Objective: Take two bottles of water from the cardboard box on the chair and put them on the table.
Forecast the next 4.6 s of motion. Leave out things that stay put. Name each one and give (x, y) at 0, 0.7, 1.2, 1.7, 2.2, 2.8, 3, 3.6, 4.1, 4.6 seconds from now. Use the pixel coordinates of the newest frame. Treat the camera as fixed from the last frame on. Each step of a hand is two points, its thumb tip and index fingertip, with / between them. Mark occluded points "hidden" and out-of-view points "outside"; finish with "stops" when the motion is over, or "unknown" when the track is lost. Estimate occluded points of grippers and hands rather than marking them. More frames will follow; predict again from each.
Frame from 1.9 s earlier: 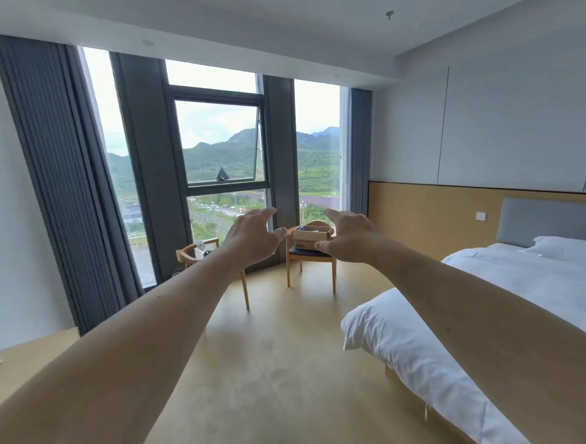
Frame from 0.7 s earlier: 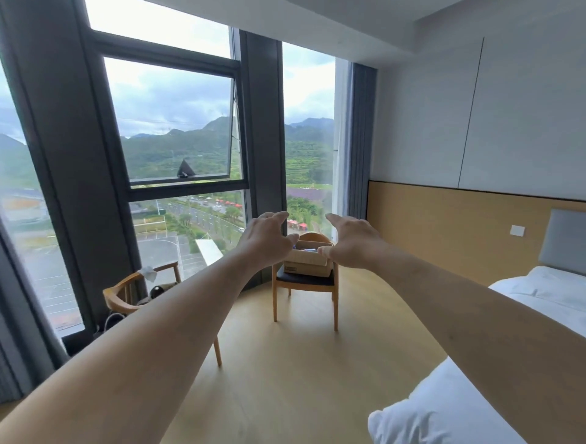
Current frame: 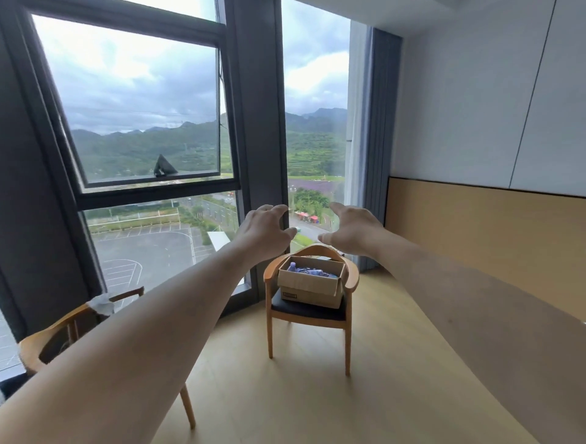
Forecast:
clear water bottle with blue cap: hidden (292, 270) (292, 270) (292, 270) (292, 270) (292, 270) (292, 270) (293, 272) (293, 259) (295, 229)
clear water bottle with blue cap: hidden (311, 276) (311, 276) (311, 276) (311, 276) (311, 276) (311, 276) (311, 276) (309, 262) (311, 235)
left hand: (295, 227)/(284, 203) (287, 184)/(282, 174) (293, 184)/(289, 177) (304, 186)/(300, 181) (300, 217)/(300, 214) (295, 255)/(294, 257) (289, 264)/(295, 264) (288, 273)/(297, 274) (293, 263)/(295, 261) (298, 230)/(296, 230)
right hand: (320, 235)/(329, 200) (302, 191)/(304, 175) (304, 189)/(306, 178) (310, 190)/(313, 182) (308, 215)/(314, 212) (305, 256)/(310, 256) (303, 265)/(307, 265) (307, 277)/(306, 275) (307, 265)/(312, 260) (305, 236)/(311, 231)

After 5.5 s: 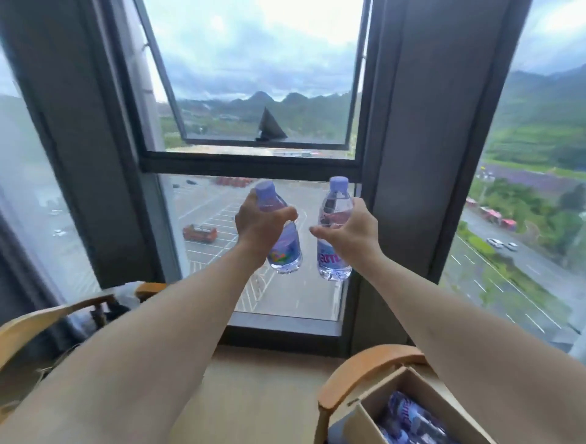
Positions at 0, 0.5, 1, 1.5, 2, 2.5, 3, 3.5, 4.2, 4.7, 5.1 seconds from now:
clear water bottle with blue cap: (278, 229) outside hidden hidden hidden hidden hidden hidden hidden hidden hidden
clear water bottle with blue cap: (336, 229) outside outside hidden hidden hidden hidden hidden hidden hidden hidden
left hand: (294, 209)/(277, 201) outside unknown
right hand: (309, 227)/(337, 208) outside/(11, 218) outside unknown

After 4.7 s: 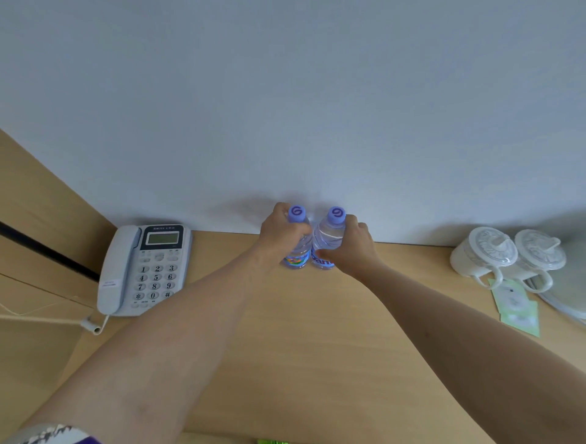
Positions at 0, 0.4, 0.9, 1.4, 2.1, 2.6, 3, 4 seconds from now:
left hand: (307, 226)/(298, 217) (313, 212)/(282, 209) (318, 216)/(286, 214) (310, 218)/(296, 213) (319, 217)/(291, 214) (315, 219)/(294, 212) (318, 217)/(295, 211) (325, 206)/(304, 174)
right hand: (318, 253)/(339, 228) (326, 248)/(341, 223) (328, 240)/(343, 216) (328, 235)/(343, 214) (329, 233)/(346, 218) (329, 233)/(346, 219) (329, 234)/(346, 221) (346, 233)/(377, 203)

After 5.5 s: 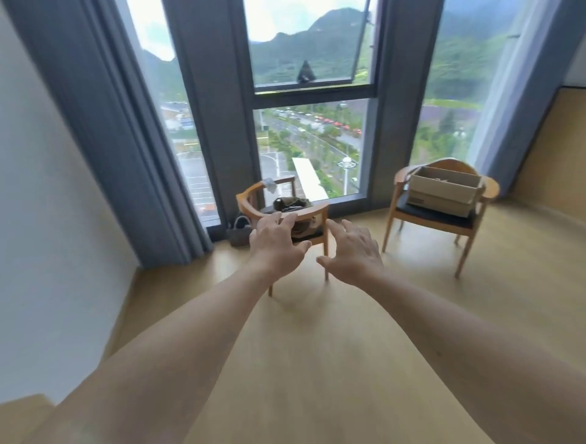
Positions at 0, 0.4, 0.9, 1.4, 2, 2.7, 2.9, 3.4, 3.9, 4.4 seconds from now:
left hand: (311, 240)/(295, 214) (389, 197)/(379, 177) (444, 164)/(440, 150) (471, 148)/(466, 139) (458, 144)/(454, 139) (438, 164)/(434, 163) (436, 172)/(429, 174) (434, 186)/(426, 191) (438, 188)/(441, 191) (435, 192)/(434, 194)
right hand: (315, 255)/(329, 217) (392, 214)/(407, 191) (445, 170)/(460, 156) (472, 155)/(482, 145) (460, 149)/(469, 144) (449, 169)/(452, 168) (449, 177)/(448, 178) (441, 188)/(442, 191) (443, 186)/(445, 189) (453, 189)/(447, 191)

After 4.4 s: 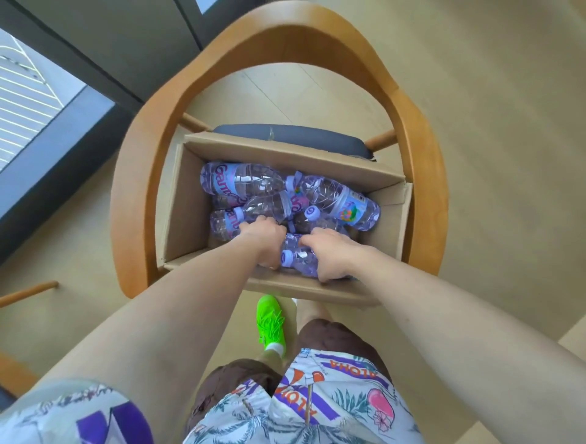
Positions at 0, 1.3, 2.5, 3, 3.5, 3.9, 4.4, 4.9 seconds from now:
clear water bottle with blue cap: (282, 245) outside hidden outside outside outside outside outside
clear water bottle with blue cap: (316, 261) outside hidden outside outside outside outside outside
right hand: (321, 271)/(305, 249) outside unknown

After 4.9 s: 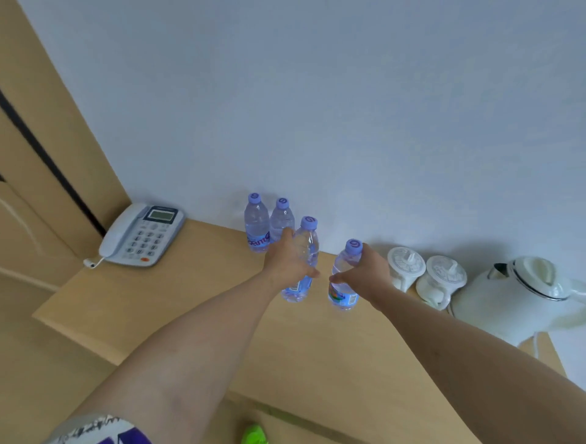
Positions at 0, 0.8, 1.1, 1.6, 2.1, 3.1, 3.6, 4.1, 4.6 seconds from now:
clear water bottle with blue cap: (302, 260) (313, 244) (304, 245) (306, 238) (307, 232) (306, 231) (307, 231) (312, 231) (300, 216)
clear water bottle with blue cap: (346, 275) (340, 248) (339, 250) (336, 244) (332, 236) (331, 235) (331, 235) (334, 235) (328, 240)
left hand: (322, 273)/(298, 242) (330, 254)/(312, 233) (327, 240)/(305, 235) (306, 226)/(317, 225) (302, 218)/(317, 212) (300, 219)/(316, 214) (299, 220)/(315, 214) (300, 223)/(317, 205) (339, 237)/(346, 220)
right hand: (329, 277)/(347, 256) (328, 254)/(344, 237) (327, 255)/(349, 240) (326, 239)/(341, 237) (327, 228)/(342, 225) (326, 229)/(340, 221) (330, 233)/(340, 220) (333, 232)/(343, 216) (354, 257)/(380, 233)

